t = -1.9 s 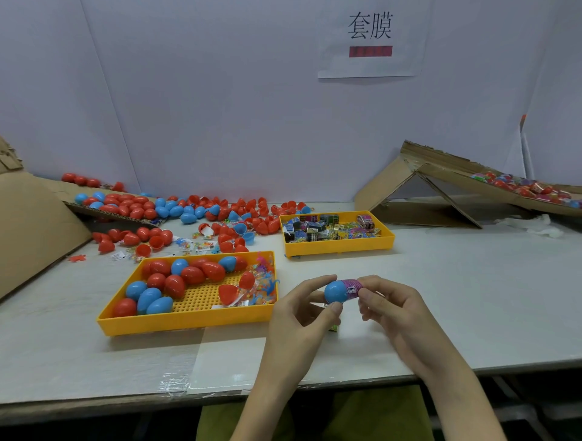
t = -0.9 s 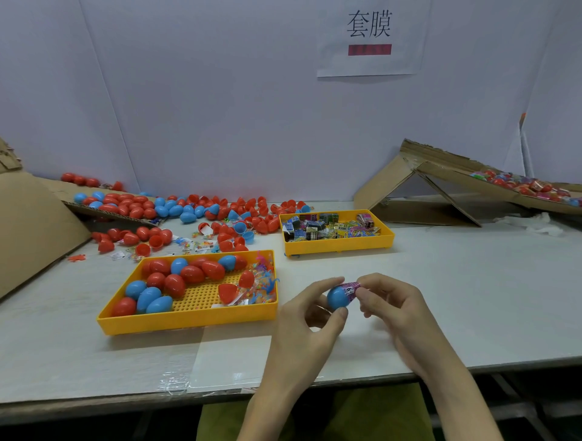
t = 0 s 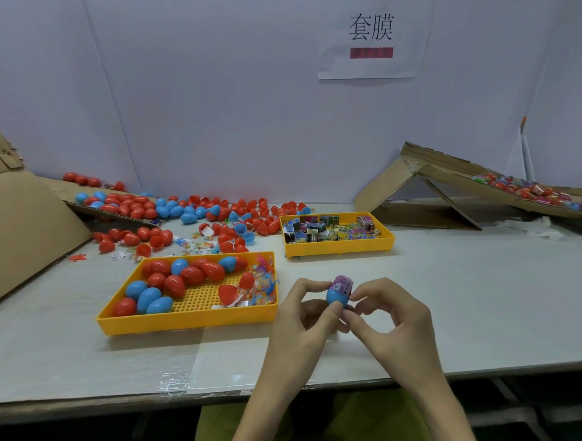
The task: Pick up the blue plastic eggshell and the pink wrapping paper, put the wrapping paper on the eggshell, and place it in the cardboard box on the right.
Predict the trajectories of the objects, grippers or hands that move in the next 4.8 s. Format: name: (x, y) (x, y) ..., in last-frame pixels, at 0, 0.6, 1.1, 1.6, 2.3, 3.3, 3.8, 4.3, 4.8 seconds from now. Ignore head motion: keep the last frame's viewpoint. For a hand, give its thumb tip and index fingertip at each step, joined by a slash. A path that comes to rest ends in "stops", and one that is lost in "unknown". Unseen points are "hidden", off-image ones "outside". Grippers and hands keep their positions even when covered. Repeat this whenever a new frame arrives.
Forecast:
pink wrapper sleeve: (342, 286) (340, 283) (333, 286) (338, 290) (338, 290) (343, 290) (335, 295) stops
left hand: (340, 301)/(335, 288) (339, 298)/(332, 292) (334, 290)/(330, 276) (336, 293)/(335, 281) (336, 298)/(337, 287) (336, 296)/(340, 289) (335, 292)/(339, 281) (333, 295)/(337, 276) (331, 292)/(330, 278)
right hand: (336, 310)/(349, 296) (347, 309)/(346, 287) (342, 310)/(345, 278) (350, 312)/(348, 293) (352, 314)/(351, 294) (347, 313)/(352, 285) (338, 320)/(341, 287) (345, 315)/(343, 291) (344, 313)/(346, 281)

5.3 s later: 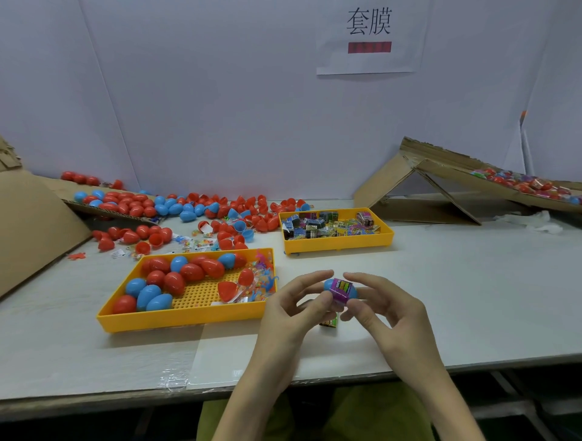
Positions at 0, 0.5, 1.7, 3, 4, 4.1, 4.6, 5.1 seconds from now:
blue plastic egg: (341, 291) (342, 297) (344, 299) (345, 302) (339, 299) (340, 299) (342, 299) (343, 303)
pink wrapper sleeve: (341, 291) (342, 297) (342, 298) (342, 302) (337, 298) (338, 298) (339, 298) (341, 303)
left hand: (335, 287)/(332, 269) (334, 287)/(336, 280) (335, 292)/(341, 275) (336, 287)/(336, 281) (332, 294)/(333, 297) (332, 295)/(331, 297) (336, 290)/(335, 278) (340, 291)/(339, 280)
right hand: (343, 300)/(344, 274) (346, 308)/(344, 281) (355, 308)/(347, 289) (346, 315)/(345, 291) (345, 313)/(346, 287) (345, 313)/(348, 284) (349, 312)/(345, 281) (350, 318)/(347, 290)

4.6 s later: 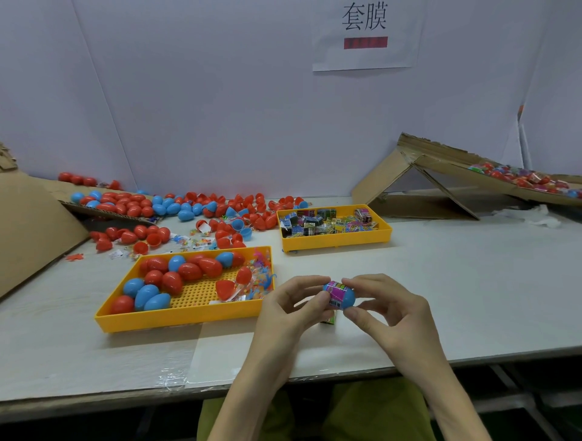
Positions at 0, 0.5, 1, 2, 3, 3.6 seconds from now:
blue plastic egg: (339, 296) (340, 299) (343, 300) (378, 271) hidden hidden
pink wrapper sleeve: (336, 295) (338, 299) (344, 297) (377, 266) hidden hidden
green wrapper sleeve: (328, 317) hidden hidden (325, 316) (332, 309) outside
left hand: (332, 287)/(332, 275) (337, 287)/(336, 277) (350, 301)/(341, 289) (335, 314)/(345, 299) (325, 315)/(330, 282) (211, 310)/(203, 290)
right hand: (346, 308)/(342, 278) (348, 314)/(344, 287) (347, 308)/(341, 290) (389, 268)/(374, 264) (336, 320)/(324, 281) (262, 286)/(263, 276)

